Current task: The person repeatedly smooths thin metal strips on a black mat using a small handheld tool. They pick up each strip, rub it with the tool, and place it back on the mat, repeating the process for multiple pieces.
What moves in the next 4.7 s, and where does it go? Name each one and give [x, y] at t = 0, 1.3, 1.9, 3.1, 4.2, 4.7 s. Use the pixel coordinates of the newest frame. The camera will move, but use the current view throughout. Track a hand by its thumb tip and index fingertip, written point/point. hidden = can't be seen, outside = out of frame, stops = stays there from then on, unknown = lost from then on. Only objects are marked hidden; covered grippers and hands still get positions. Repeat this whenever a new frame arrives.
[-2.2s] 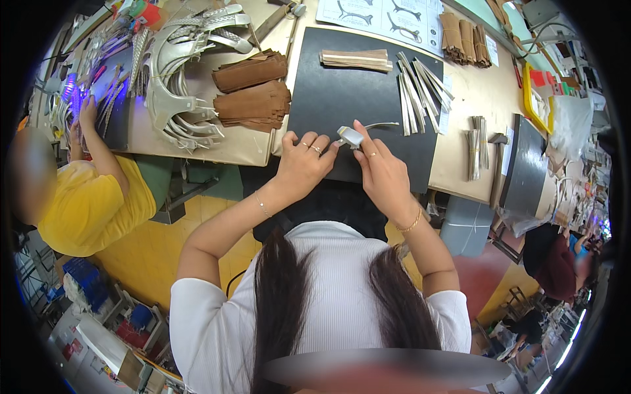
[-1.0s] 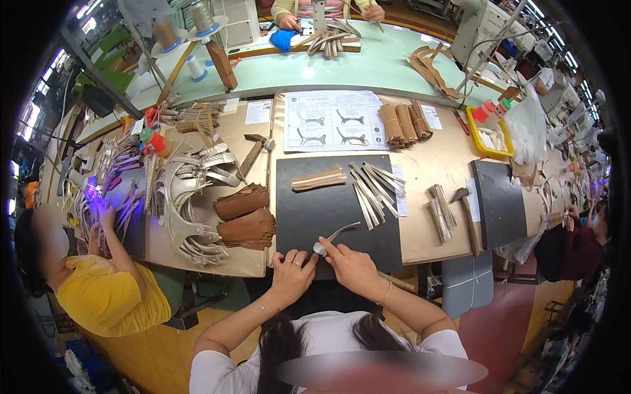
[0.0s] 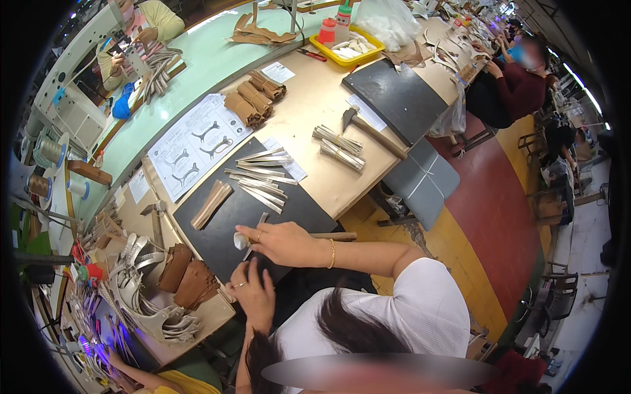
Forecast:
steel-headed hammer with wooden handle: [242, 239] [275, 206] [285, 163] [241, 191] [262, 215] [257, 214]
thin metallic strip: [255, 234] [256, 212] [269, 167] hidden hidden hidden
thin metallic strip: hidden hidden hidden [214, 200] [253, 229] [254, 226]
left hand: [265, 273]/[253, 258] [282, 255]/[255, 236] [274, 246]/[252, 230] [220, 206]/[216, 202] [254, 232]/[250, 224] [254, 234]/[253, 226]
right hand: [255, 249]/[240, 227] [279, 215]/[285, 204] [275, 183]/[285, 169] [248, 198]/[247, 185] [271, 220]/[265, 206] [267, 220]/[257, 206]

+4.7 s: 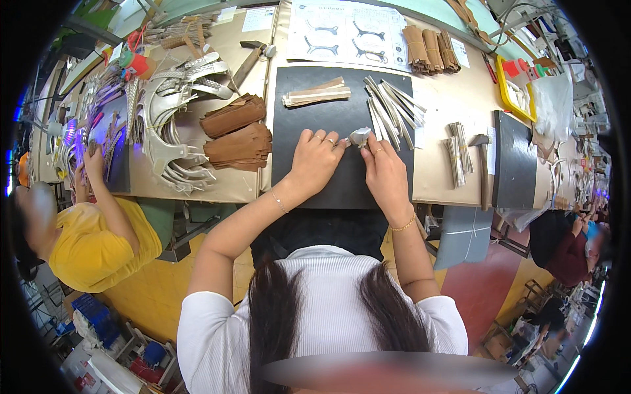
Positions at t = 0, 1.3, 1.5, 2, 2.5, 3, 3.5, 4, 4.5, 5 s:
steel-headed hammer with wooden handle: [360, 137] [352, 130] [348, 135] [348, 136] [336, 139] [327, 140] [320, 141] [315, 145] [311, 151] [309, 154]
thin metallic strip: [343, 143] [341, 144] [338, 147] [334, 149] [325, 149] [321, 148] stops
left hand: [338, 149]/[342, 142] [334, 153]/[338, 146] [332, 153]/[335, 145] [327, 156]/[331, 148] [318, 157]/[321, 150] [312, 159]/[315, 151] [310, 161]/[312, 153] [307, 163]/[310, 155] [303, 165]/[307, 157] [298, 167]/[302, 160]
right hand: [364, 151]/[367, 131] [356, 146]/[358, 124] [353, 150]/[355, 128] [354, 151]/[355, 128] [341, 157]/[342, 131] [333, 159]/[332, 133] [328, 162]/[327, 136] [328, 168]/[325, 139] [325, 171]/[321, 142] [320, 174]/[316, 145]

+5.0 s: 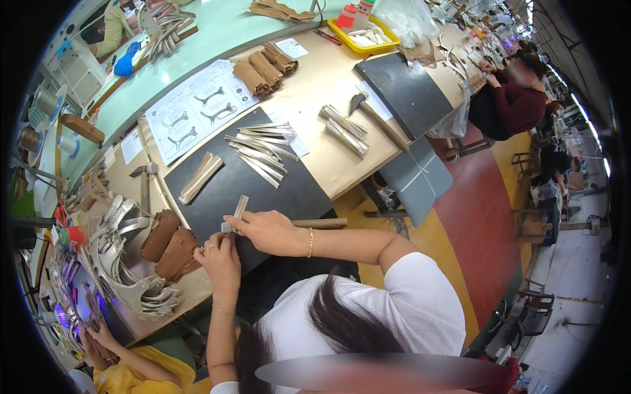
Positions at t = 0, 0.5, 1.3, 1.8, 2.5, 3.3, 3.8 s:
steel-headed hammer with wooden handle: [228, 227] [226, 232] [221, 240] [222, 242] [219, 248] [248, 193] [253, 194]
thin metallic strip: [236, 219] [235, 221] [234, 223] [235, 223] [235, 225] [237, 217] [243, 204]
left hand: [231, 241]/[230, 234] [230, 246]/[228, 239] [230, 250]/[227, 245] [229, 253]/[225, 248] [230, 256]/[226, 253] [228, 221]/[231, 212] [241, 207]/[235, 201]
right hand: [247, 234]/[227, 216] [248, 239]/[227, 220] [242, 246]/[220, 228] [245, 247]/[223, 229] [244, 253]/[218, 236] [260, 206]/[249, 182] [264, 208]/[256, 186]

